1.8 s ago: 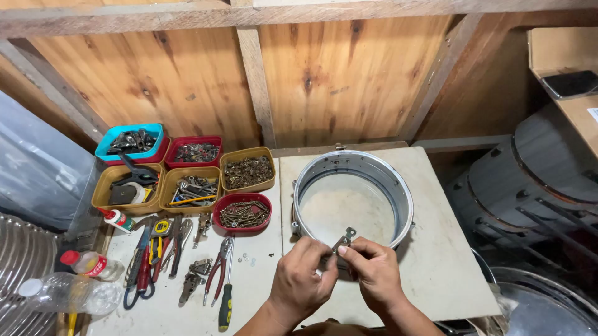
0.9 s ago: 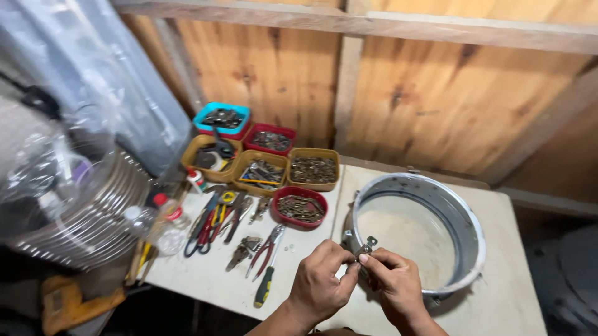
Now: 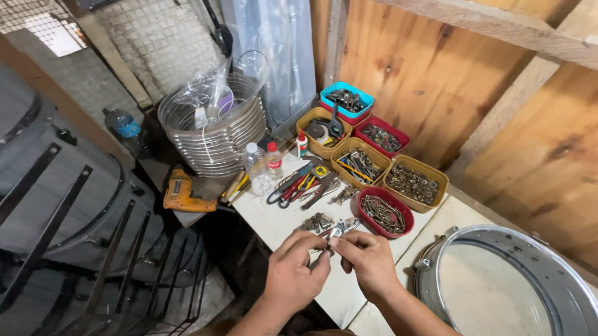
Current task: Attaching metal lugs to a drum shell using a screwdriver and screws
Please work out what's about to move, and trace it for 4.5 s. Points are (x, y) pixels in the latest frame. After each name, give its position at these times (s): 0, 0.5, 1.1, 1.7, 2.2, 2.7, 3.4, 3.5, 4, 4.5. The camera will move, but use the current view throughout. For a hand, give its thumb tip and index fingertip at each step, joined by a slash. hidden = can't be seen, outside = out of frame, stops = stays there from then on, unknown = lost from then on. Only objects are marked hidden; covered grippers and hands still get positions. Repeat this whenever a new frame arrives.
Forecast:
small metal lug bracket: (337, 231) (346, 230) (445, 284) (504, 325) (487, 327) (471, 318) (459, 318) (456, 316) (468, 314) (476, 319)
left hand: (325, 251)/(326, 243) (333, 246)/(334, 240) (427, 289)/(440, 291) (487, 319)/(497, 320) (472, 322)/(472, 323) (462, 317)/(458, 319) (447, 314)/(450, 316) (441, 314)/(444, 315) (460, 319)/(460, 308) (474, 326)/(480, 321)
right hand: (332, 240)/(337, 252) (340, 242)/(346, 254) (431, 289)/(431, 299) (494, 331)/outside (490, 335)/outside (471, 326)/(476, 335) (462, 321)/outside (458, 321)/outside (461, 315)/(453, 314) (472, 322)/(470, 319)

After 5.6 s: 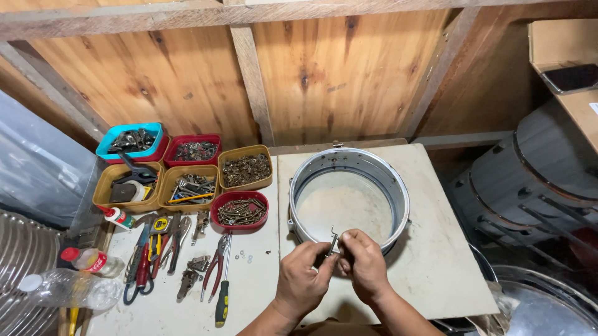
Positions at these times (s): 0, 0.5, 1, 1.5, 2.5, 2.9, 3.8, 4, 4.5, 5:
small metal lug bracket: (333, 243) (333, 246) (322, 244) (308, 255) (281, 285) (289, 285) (304, 289) (310, 285) (328, 276) (334, 269)
left hand: (335, 255)/(330, 246) (333, 257)/(332, 249) (322, 254)/(319, 245) (305, 262)/(305, 246) (284, 290)/(283, 285) (287, 288)/(291, 285) (298, 292)/(298, 287) (301, 288)/(302, 282) (320, 278)/(320, 274) (333, 274)/(332, 269)
right hand: (344, 234)/(342, 246) (338, 240)/(338, 245) (333, 246)/(329, 239) (323, 251)/(321, 244) (354, 257)/(355, 249) (372, 246)/(391, 255) (352, 255)/(355, 249) (349, 253)/(350, 244) (364, 273)/(364, 271) (367, 275)/(370, 272)

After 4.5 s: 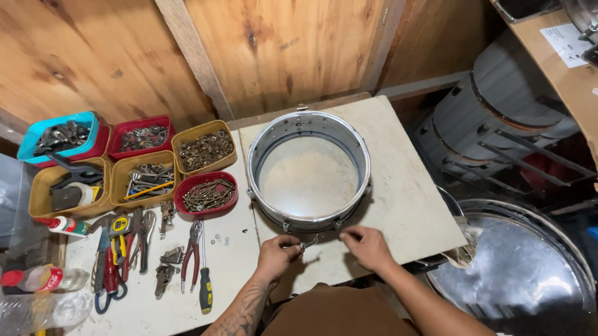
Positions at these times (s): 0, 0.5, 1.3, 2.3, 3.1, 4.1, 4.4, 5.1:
small metal lug bracket: (307, 244) (312, 236) (285, 262) (312, 253) (319, 237) (319, 233) hidden hidden
left hand: (300, 247)/(299, 243) (312, 241)/(310, 236) (278, 247)/(280, 245) (311, 250)/(306, 250) (314, 233)/(312, 237) stops
right hand: (342, 234)/(342, 232) (345, 236)/(347, 232) (322, 226)/(323, 215) (328, 254)/(319, 252) (349, 216)/(344, 206) (359, 217)/(349, 198) stops

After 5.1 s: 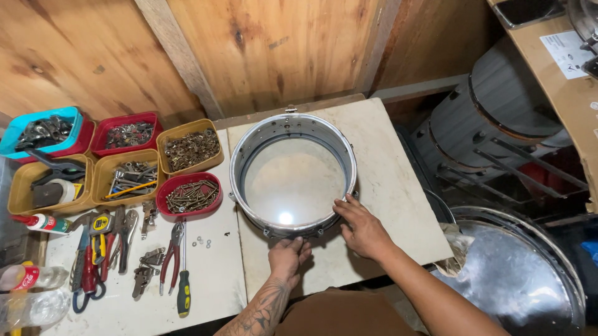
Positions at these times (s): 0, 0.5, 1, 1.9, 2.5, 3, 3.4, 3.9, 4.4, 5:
small metal lug bracket: hidden hidden hidden hidden hidden hidden hidden (301, 239) (281, 235) (284, 230)
silver metal drum shell: (293, 174) (293, 174) (293, 174) (293, 174) (293, 174) (293, 174) (293, 174) (292, 175) (304, 184) (319, 211)
left hand: (300, 238)/(297, 241) (301, 238)/(303, 244) (302, 242)/(304, 243) (301, 237)/(302, 241) (301, 238)/(301, 242) (302, 238)/(300, 242) (302, 237)/(304, 241) (295, 236)/(299, 241) (281, 238)/(264, 225) (275, 235)/(270, 223)
right hand: (343, 227)/(334, 207) (343, 227)/(333, 206) (343, 226)/(334, 206) (343, 225)/(333, 206) (343, 225)/(334, 205) (343, 226)/(334, 206) (337, 229)/(330, 208) (311, 223)/(312, 218) (324, 169)/(322, 167) (330, 182)/(328, 181)

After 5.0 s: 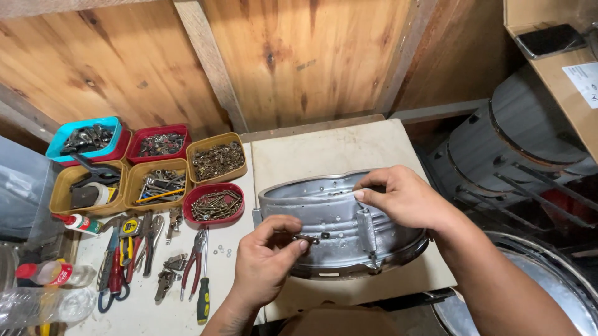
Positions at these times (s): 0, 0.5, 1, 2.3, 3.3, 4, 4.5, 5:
small metal lug bracket: (312, 238) (328, 236) (335, 234) (341, 242) (336, 236) (319, 234) (329, 240) (342, 241)
silver metal drum shell: (341, 224) (337, 222) (339, 222) (341, 228) (344, 225) (329, 219) stops
left hand: (303, 242)/(299, 231) (325, 240)/(321, 229) (329, 237)/(325, 231) (335, 247)/(331, 237) (304, 216)/(295, 204) (288, 212)/(283, 205) (328, 249)/(322, 223) (341, 246)/(335, 235)
right hand: (356, 195)/(353, 195) (352, 203)/(348, 203) (352, 206)/(349, 205) (353, 216)/(354, 216) (350, 238)/(363, 209) (334, 235)/(347, 205) (343, 247)/(357, 215) (354, 211)/(357, 217)

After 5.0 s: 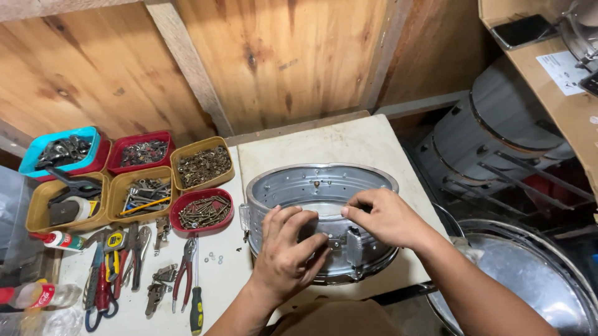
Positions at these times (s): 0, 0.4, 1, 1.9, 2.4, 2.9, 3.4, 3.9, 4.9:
small metal lug bracket: (331, 243) (330, 239) (313, 236) (325, 238) (325, 239) (325, 239) (325, 240) (295, 235) (324, 240)
left hand: (330, 248)/(324, 237) (329, 247)/(322, 237) (307, 243)/(300, 232) (324, 246)/(316, 236) (320, 244)/(314, 234) (319, 245)/(312, 235) (319, 247)/(312, 236) (290, 239)/(285, 231) (320, 247)/(310, 238)
right hand: (342, 211)/(346, 217) (339, 208)/(342, 214) stops

